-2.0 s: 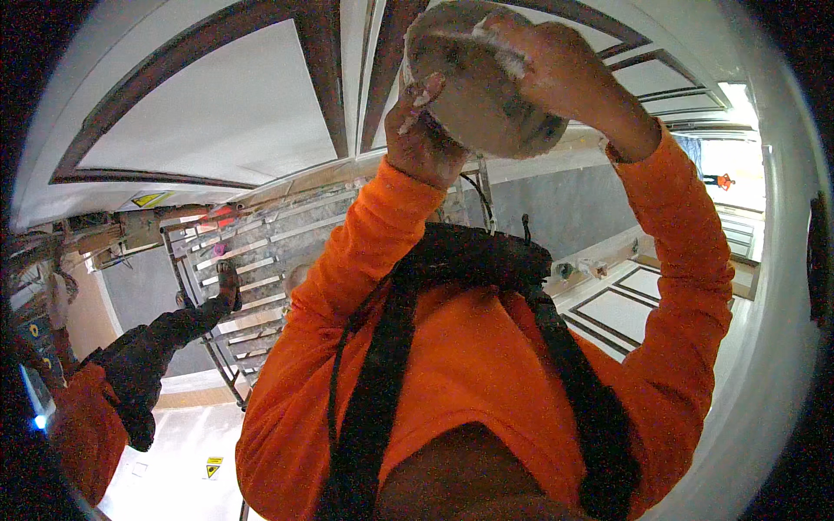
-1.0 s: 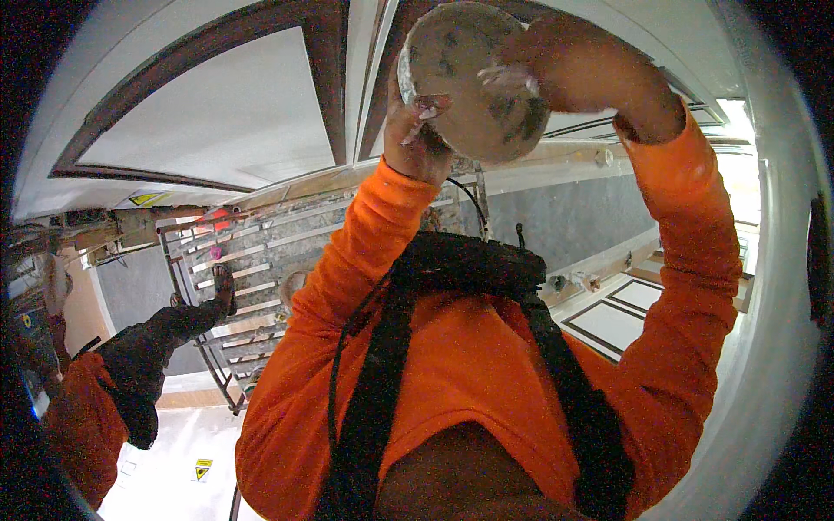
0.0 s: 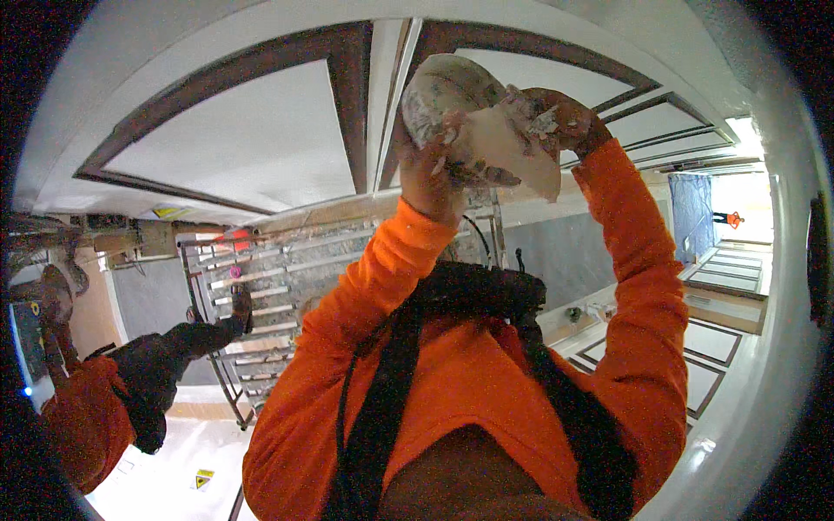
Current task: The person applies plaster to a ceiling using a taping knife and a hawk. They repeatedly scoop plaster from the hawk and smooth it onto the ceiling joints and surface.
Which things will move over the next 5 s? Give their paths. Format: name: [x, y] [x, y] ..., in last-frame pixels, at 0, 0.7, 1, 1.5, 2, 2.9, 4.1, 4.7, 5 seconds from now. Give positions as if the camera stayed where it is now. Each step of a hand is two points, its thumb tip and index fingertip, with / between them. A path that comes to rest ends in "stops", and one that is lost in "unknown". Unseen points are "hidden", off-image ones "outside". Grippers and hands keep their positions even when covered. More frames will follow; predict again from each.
round plaster bowl: [450, 102] [606, 95] [651, 73] [630, 67] [571, 24] [628, 64] [602, 81] [579, 56] [606, 86]
flat plaster scraper blade: [508, 150] [678, 105] [702, 42] [715, 112] [680, 76] [715, 118] [731, 129] [752, 127] [629, 18]
left hand: [450, 135]/[421, 101] [585, 64]/[599, 58] [570, 32]/[587, 26] [599, 35]/[617, 31] [561, 9]/[579, 3] [590, 27]/[608, 29] [571, 48]/[588, 51] [534, 36]/[555, 31] [550, 57]/[567, 53]
right hand: [556, 137]/[500, 106] [677, 122]/[693, 108] [641, 26]/[701, 26] [699, 110]/[711, 107] [691, 107]/[691, 105] [712, 132]/[713, 120] [714, 129]/[728, 129] [733, 105]/[769, 125] [626, 52]/[670, 39]

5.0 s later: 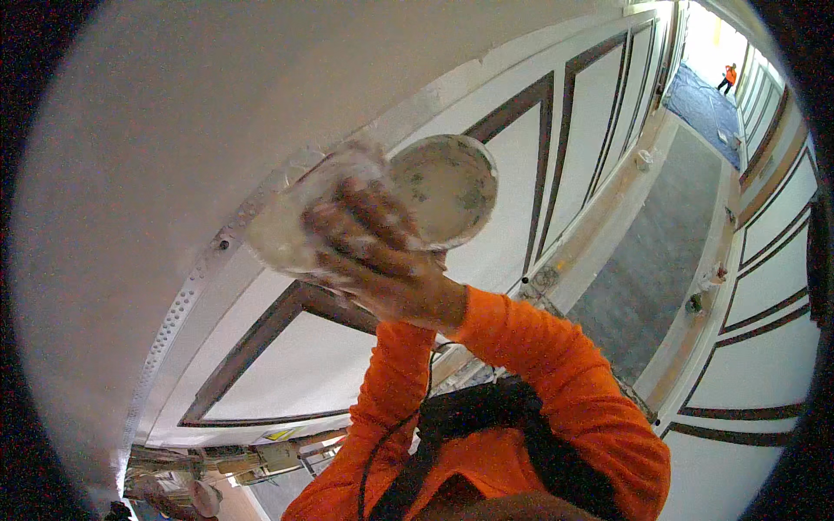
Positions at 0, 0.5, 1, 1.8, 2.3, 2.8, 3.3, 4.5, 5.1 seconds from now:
round plaster bowl: [443, 190] [413, 187] [419, 196] [396, 228] [454, 177] [403, 225] [355, 273] [345, 285] [336, 274]
flat plaster scraper blade: [306, 208] [481, 94] [544, 4] [405, 76] [547, 29] [256, 250] [439, 130] [320, 215] [423, 131]
left hand: [371, 235]/[392, 204] [371, 210]/[390, 179] [358, 214]/[381, 185] [344, 247]/[364, 218] [402, 193]/[418, 171] [326, 272]/[345, 241] [306, 292]/[326, 264] [293, 301]/[317, 273] [287, 299]/[307, 270]
right hand: [354, 211]/[349, 155] [459, 130]/[480, 102] [545, 29]/[538, 4] [380, 151]/[356, 110] [524, 67]/[523, 39] [286, 294]/[251, 249] [375, 171]/[391, 137] [339, 242]/[307, 231] [417, 175]/[415, 184]

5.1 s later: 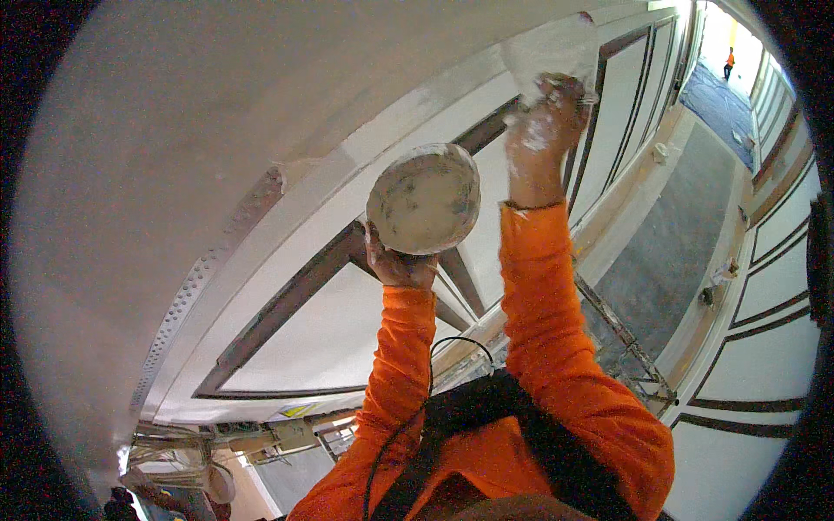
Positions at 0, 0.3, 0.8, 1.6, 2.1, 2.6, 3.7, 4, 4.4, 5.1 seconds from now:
round plaster bowl: [424, 199] [387, 222] [497, 152] [515, 128] [544, 135] [517, 135] [391, 274] [395, 294] [406, 312] [361, 331]
flat plaster scraper blade: [550, 59] [269, 273] outside [604, 47] [625, 38] [626, 39] [402, 207] [437, 235] [474, 298] [354, 330]
left hand: [366, 224]/[388, 197] [341, 257]/[357, 229] [451, 165]/[465, 146] [492, 138]/[500, 125] [506, 140]/[514, 125] [477, 148]/[486, 131] [354, 300]/[359, 266] [356, 324]/[357, 291] [363, 334]/[371, 302] [331, 361]/[335, 327]
right hand: [540, 93]/[537, 102] [341, 268]/[345, 243] [548, 27]/outside [574, 63]/[586, 35] [607, 58]/[615, 42] [600, 61]/[612, 26] [438, 227]/[422, 200] [468, 270]/[442, 252] [512, 311]/[484, 311] [364, 327]/[336, 322]

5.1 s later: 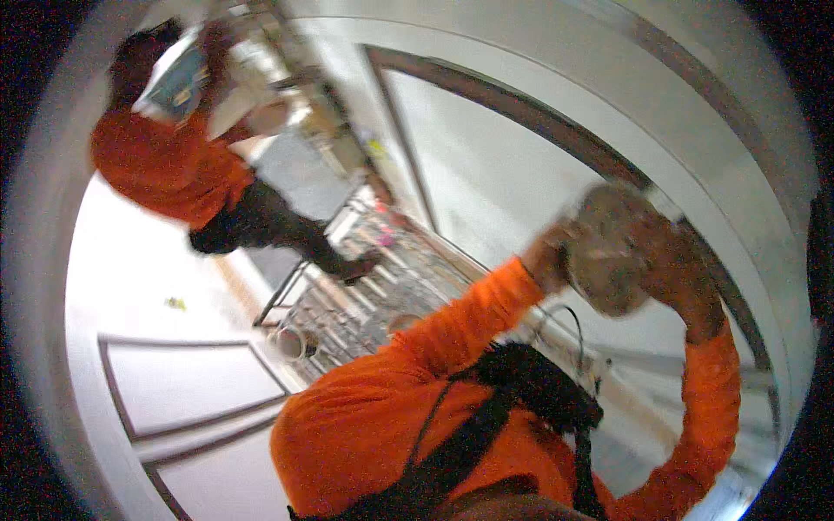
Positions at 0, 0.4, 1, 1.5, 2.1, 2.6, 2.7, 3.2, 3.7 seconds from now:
round plaster bowl: [610, 247] [570, 240] [565, 222] [576, 256] [589, 244] [627, 253] [620, 243] [608, 209] [618, 221]
flat plaster scraper blade: [623, 247] [579, 220] [556, 194] [568, 239] [584, 221] [628, 230] [623, 221] [602, 186] [615, 194]
left hand: [570, 220]/[593, 210] [521, 224]/[541, 206] [504, 227]/[527, 194] [531, 227]/[556, 199] [541, 217]/[568, 197] [586, 230]/[610, 217] [591, 229]/[611, 213] [562, 192]/[586, 173] [577, 204]/[598, 193]
right hand: [632, 261]/[624, 223] [597, 213]/[587, 175] [688, 152]/[654, 134] [643, 151]/[650, 146] [732, 304]/[720, 264] [684, 328]/[709, 265] [606, 296]/[652, 248] [618, 321]/[641, 268] [627, 318]/[636, 274]

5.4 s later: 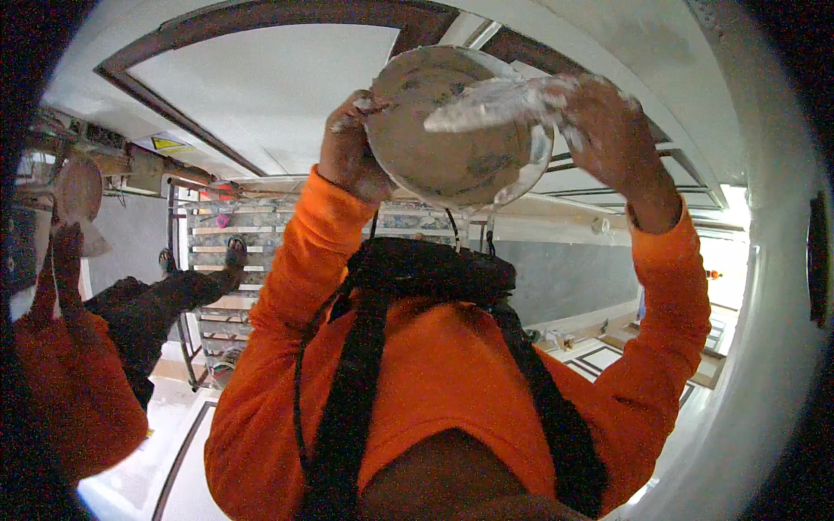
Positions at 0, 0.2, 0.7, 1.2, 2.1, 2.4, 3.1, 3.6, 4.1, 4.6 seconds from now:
round plaster bowl: [456, 128] [441, 128] [466, 150] [446, 124] [485, 114] [499, 117] [532, 133] [516, 132] [491, 108] [565, 126]
flat plaster scraper blade: [495, 104] [503, 139] [552, 153] [635, 118] [649, 108] [546, 127] [564, 113] [551, 149] [534, 163] [631, 159]
left hand: [356, 103]/[401, 77] [335, 93]/[354, 87] [331, 121]/[382, 98] [313, 99]/[371, 77] [385, 107]/[420, 81] [420, 109]/[453, 80] [487, 85]/[515, 84] [482, 81]/[511, 87] [489, 99]/[495, 88] [545, 96]/[562, 97]
right hand: [555, 119]/[536, 96] [556, 171]/[548, 159] [584, 189]/[581, 176] [656, 148]/[662, 127] [646, 152]/[660, 124] [567, 188]/[561, 159] [589, 133]/[574, 121] [569, 152]/[540, 133] [543, 136]/[521, 117] [658, 198]/[653, 160]

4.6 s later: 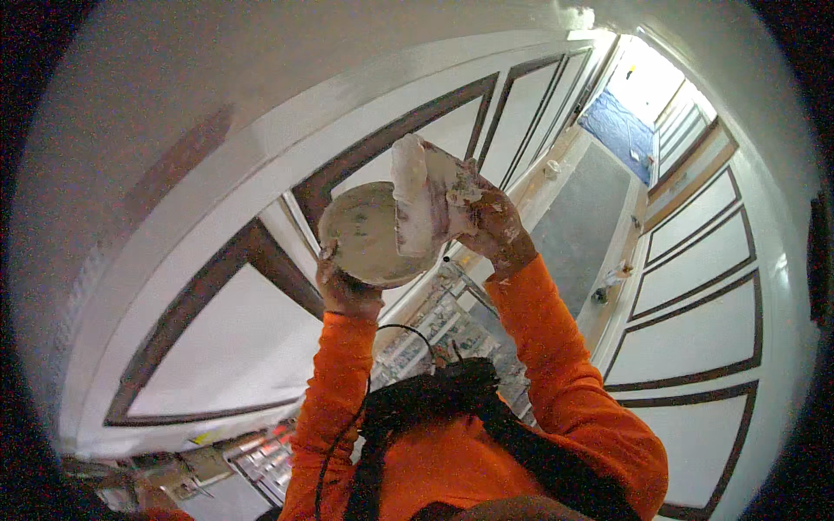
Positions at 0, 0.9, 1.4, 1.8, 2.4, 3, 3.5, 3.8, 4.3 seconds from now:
round plaster bowl: [371, 236] [490, 95] [457, 80] [427, 115] [381, 145] [326, 168] [324, 192] [340, 190] [284, 230]
flat plaster scraper blade: [430, 195] [492, 47] [538, 15] [412, 49] [438, 91] [347, 110] [448, 84] [250, 125] [148, 245]
left hand: [331, 244]/[350, 218] [425, 93]/[435, 84] [437, 80]/[449, 73] [370, 140]/[386, 125] [342, 156]/[359, 136] [280, 200]/[299, 170] [268, 216]/[292, 185] [242, 236]/[262, 201] [218, 273]/[239, 235]
right hand: [486, 186]/[446, 166] [470, 73]/[492, 50] [523, 46]/[540, 15] [391, 116]/[408, 57] [406, 116]/[440, 75] [314, 150]/[323, 76] [401, 114]/[428, 74] [241, 230]/[219, 163] [177, 310]/[143, 283]

